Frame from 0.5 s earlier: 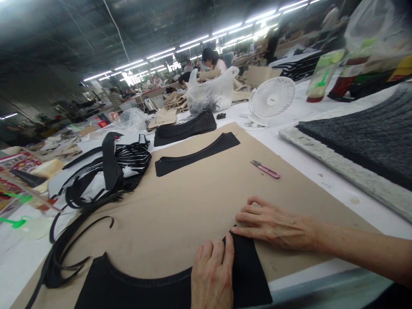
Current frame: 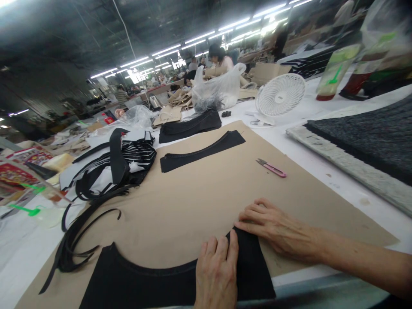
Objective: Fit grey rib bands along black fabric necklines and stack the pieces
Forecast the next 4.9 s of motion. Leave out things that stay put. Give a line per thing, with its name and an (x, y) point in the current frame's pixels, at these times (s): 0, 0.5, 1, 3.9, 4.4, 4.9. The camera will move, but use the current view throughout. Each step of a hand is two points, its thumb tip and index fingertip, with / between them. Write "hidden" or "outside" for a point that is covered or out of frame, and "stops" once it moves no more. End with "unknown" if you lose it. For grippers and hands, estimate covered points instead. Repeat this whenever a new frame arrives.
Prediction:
black fabric neckline piece with band: (173, 288) (180, 285) (187, 280) (201, 164) (202, 161) (204, 151)
left hand: (221, 257)/(233, 231) (219, 275)/(227, 249) (203, 272)/(215, 251) (163, 152)/(160, 153) (181, 162)/(183, 159) (230, 167)/(232, 166)
right hand: (253, 229)/(236, 228) (249, 236)/(228, 235) (246, 243)/(220, 239) (230, 135)/(227, 139) (237, 138)/(233, 140) outside

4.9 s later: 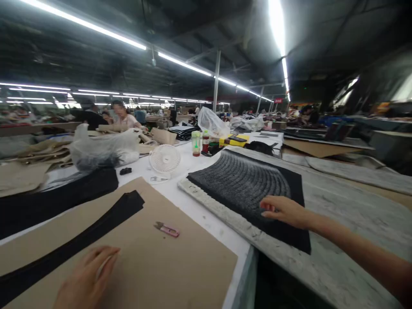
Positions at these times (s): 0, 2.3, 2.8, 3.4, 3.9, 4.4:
left hand: (110, 259)/(116, 253) (276, 233)/(278, 222) (276, 238)/(280, 228) outside/(185, 290) unknown

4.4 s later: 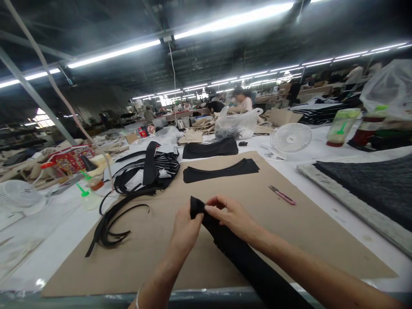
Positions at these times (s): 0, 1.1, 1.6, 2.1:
black fabric neckline piece with grey edge: (248, 262) (259, 213) (261, 252) (264, 249)
right hand: (208, 207)/(207, 208) (262, 205)/(265, 208) (308, 266)/(288, 264) (238, 281)/(223, 267)

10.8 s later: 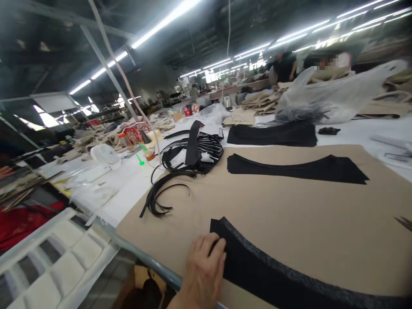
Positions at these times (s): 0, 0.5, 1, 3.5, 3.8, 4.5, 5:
black fabric neckline piece with grey edge: (303, 294) (316, 300) stops
narrow dark rib band strip: (167, 188) (162, 189) (183, 197) (288, 273) (290, 268) (294, 266) (302, 266)
left hand: (223, 256)/(229, 245) (186, 194)/(189, 186) (216, 202)/(224, 202) (224, 221)/(225, 226) (223, 222)/(224, 226) (225, 221)/(229, 218) (232, 236)/(247, 238)

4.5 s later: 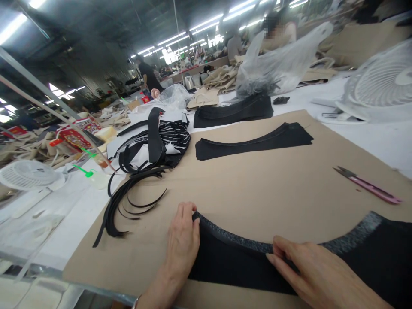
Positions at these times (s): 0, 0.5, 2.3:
narrow dark rib band strip: (261, 254) (264, 251) (273, 253)
left hand: (194, 218)/(197, 214) (201, 236)/(216, 233) (259, 274)/(271, 253)
right hand: (272, 253)/(282, 271) (274, 250)/(279, 264) (281, 252)/(278, 242)

